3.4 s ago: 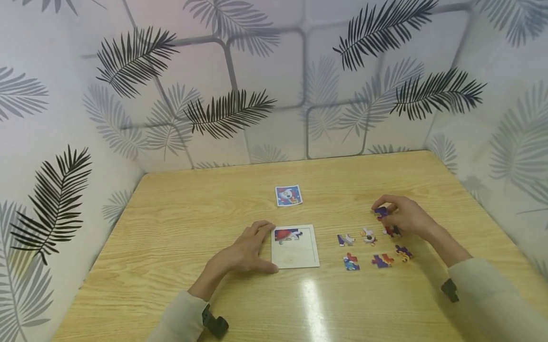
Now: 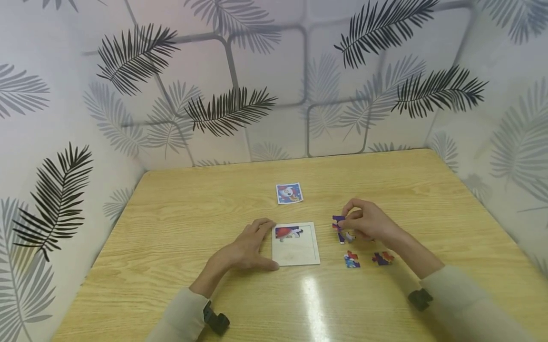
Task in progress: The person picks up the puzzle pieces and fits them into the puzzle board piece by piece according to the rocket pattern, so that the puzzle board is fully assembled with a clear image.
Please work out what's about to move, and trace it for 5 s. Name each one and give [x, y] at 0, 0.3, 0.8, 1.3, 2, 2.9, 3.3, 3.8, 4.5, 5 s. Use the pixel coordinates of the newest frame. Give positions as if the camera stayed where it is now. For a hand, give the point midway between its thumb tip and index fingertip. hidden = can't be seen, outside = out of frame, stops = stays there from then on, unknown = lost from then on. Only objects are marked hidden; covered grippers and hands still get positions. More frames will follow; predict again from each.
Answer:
purple corner puzzle piece: [339, 221] [331, 223] [322, 225] [314, 227] [306, 230] stops
right hand: [337, 217] [330, 218] [322, 219] [314, 221] [306, 222] [306, 225] [305, 223] [307, 219] [311, 212] [318, 213]

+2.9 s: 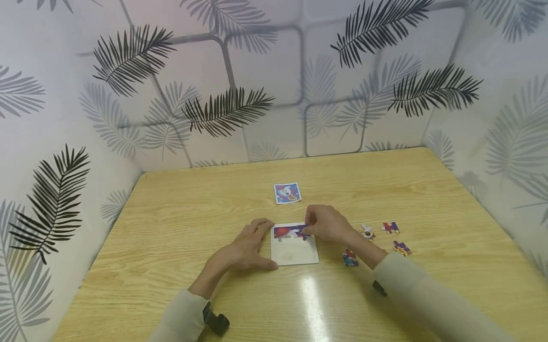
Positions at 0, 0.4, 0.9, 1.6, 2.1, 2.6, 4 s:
right hand: [304, 224] [303, 223] [305, 218] [309, 211] [316, 212] [321, 215] [340, 230]

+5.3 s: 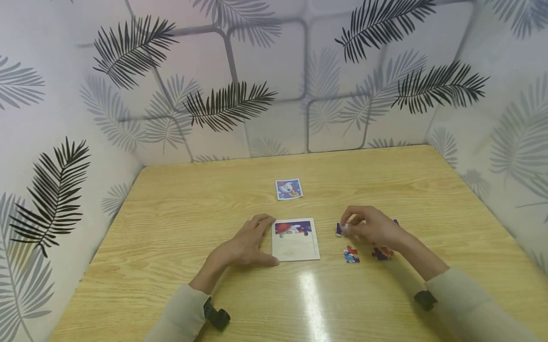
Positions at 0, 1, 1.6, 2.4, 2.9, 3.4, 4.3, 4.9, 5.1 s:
white and purple edge puzzle piece: [343, 230] [330, 222] [322, 224] [306, 226] [299, 230] [293, 231] [282, 237] stops
right hand: [341, 223] [328, 216] [321, 218] [307, 219] [299, 224] [295, 225] [285, 229] [283, 231] [284, 235]

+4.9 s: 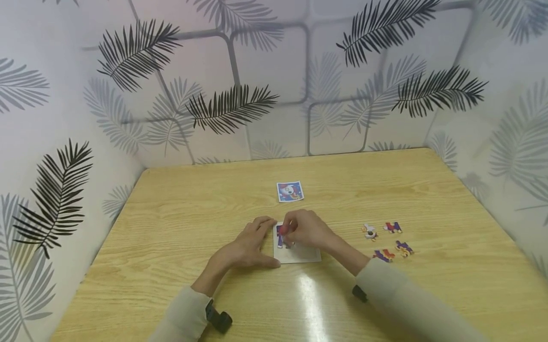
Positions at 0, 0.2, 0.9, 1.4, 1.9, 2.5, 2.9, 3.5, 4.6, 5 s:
right hand: [285, 233] [285, 237] [285, 235] [285, 235] [284, 234] [282, 234] [282, 233] [289, 226] [312, 222] [319, 222]

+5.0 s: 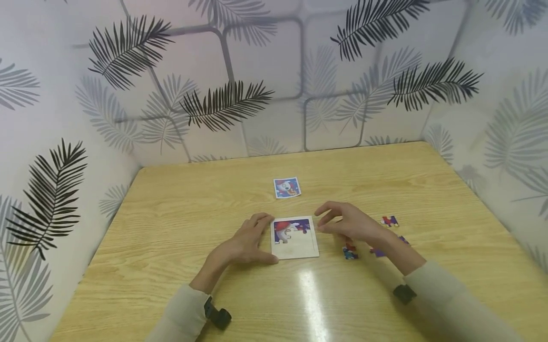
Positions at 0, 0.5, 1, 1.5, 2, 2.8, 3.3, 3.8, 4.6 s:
white puzzle piece with black spot: [367, 226] [367, 226] [367, 226] [367, 226] [366, 225] [366, 224] [366, 223] [364, 221] [357, 218]
right hand: [316, 217] [329, 215] [341, 213] [354, 216] [359, 220] [358, 222] [357, 221] [357, 219] [352, 213]

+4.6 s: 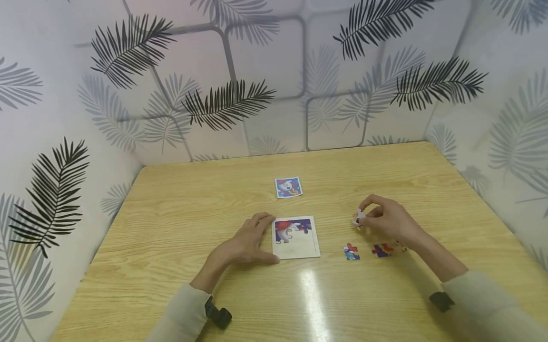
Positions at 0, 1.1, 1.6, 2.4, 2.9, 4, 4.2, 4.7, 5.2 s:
white puzzle piece with black spot: [359, 219] [328, 220] [315, 225] [297, 232] [293, 235] stops
right hand: [353, 213] [325, 215] [315, 219] [300, 225] [297, 226] [296, 229] [296, 227] [298, 219] [301, 215]

